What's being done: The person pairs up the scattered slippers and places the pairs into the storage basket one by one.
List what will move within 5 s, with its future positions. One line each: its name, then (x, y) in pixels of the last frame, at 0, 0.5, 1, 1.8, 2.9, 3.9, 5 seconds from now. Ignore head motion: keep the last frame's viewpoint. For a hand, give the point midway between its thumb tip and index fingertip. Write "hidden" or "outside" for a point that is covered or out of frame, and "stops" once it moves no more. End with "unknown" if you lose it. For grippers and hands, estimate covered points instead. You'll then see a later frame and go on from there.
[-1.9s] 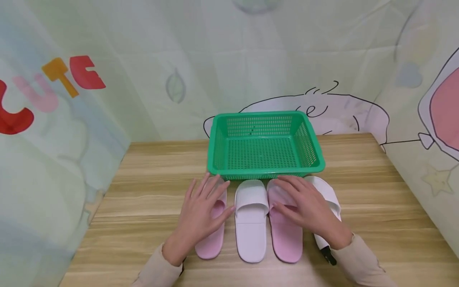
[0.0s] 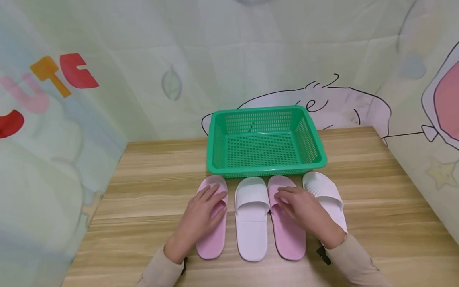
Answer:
pink slipper: (212, 218) (212, 218) (212, 218) (212, 218) (212, 218) (214, 218) (225, 226)
left hand: (217, 200) (217, 201) (217, 202) (206, 205) (206, 203) (204, 200) (205, 220)

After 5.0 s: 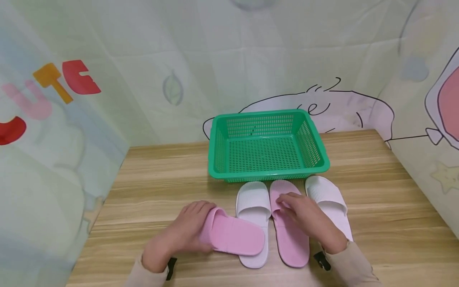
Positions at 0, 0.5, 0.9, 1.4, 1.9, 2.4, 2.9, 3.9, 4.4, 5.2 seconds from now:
left hand: (207, 225) (211, 234) stops
right hand: (269, 205) (269, 204) (271, 202) (280, 200) (285, 204) (277, 204) (279, 204) (282, 203) (287, 206) (284, 218)

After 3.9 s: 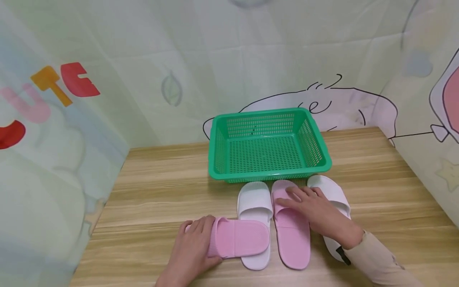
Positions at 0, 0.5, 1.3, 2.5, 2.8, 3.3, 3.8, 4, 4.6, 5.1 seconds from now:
pink slipper: (229, 238) (230, 239) (230, 238) (224, 227) (226, 219) (229, 211) (232, 208) (234, 209) (239, 210) (241, 213)
pink slipper: (292, 225) (293, 226) (293, 231) (296, 231) (302, 225) (310, 216) (314, 208) (314, 206) (312, 202) (305, 202)
left hand: (211, 238) (211, 238) (211, 237) (203, 226) (204, 219) (207, 213) (212, 209) (216, 209) (228, 210) (235, 211)
right hand: (284, 204) (288, 206) (286, 218) (297, 222) (305, 218) (313, 210) (320, 207) (319, 203) (315, 200) (309, 201)

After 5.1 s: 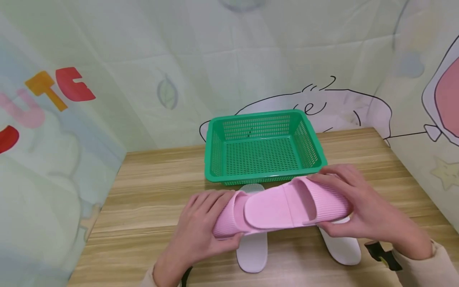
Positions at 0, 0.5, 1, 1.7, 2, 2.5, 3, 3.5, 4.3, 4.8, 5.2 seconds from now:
pink slipper: (237, 214) (237, 215) (238, 215) (244, 214) (245, 214) (249, 215) (255, 215) (258, 216) (267, 208) (281, 202) (285, 193)
pink slipper: (300, 203) (293, 206) (288, 206) (285, 205) (283, 206) (279, 209) (276, 210) (278, 211) (286, 207) (300, 202) (303, 193)
right hand: (304, 201) (296, 202) (292, 203) (288, 204) (286, 206) (282, 208) (275, 208) (272, 212) (282, 208) (297, 204) (300, 195)

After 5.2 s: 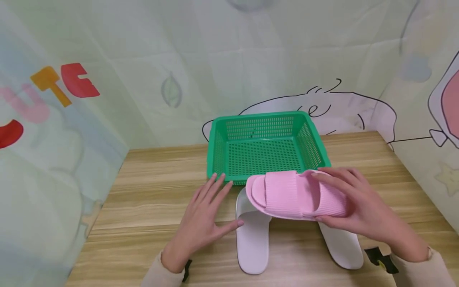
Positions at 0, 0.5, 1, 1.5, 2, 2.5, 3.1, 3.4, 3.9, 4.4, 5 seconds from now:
pink slipper: (288, 195) (287, 178) (278, 160) (267, 150) (262, 141) (256, 136) (254, 132) (254, 131) (253, 131) (255, 138) (257, 144)
pink slipper: (307, 195) (304, 178) (295, 161) (282, 150) (276, 141) (269, 136) (266, 131) (265, 130) (264, 130) (266, 137) (267, 143)
right hand: (304, 197) (303, 181) (294, 163) (281, 151) (273, 141) (265, 135) (261, 130) (260, 129) (259, 130) (261, 137) (261, 143)

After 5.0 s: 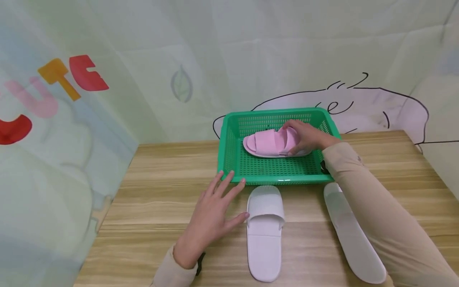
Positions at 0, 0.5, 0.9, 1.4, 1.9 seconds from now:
right hand: (275, 142) (275, 142) (276, 142) (275, 141) (272, 132)

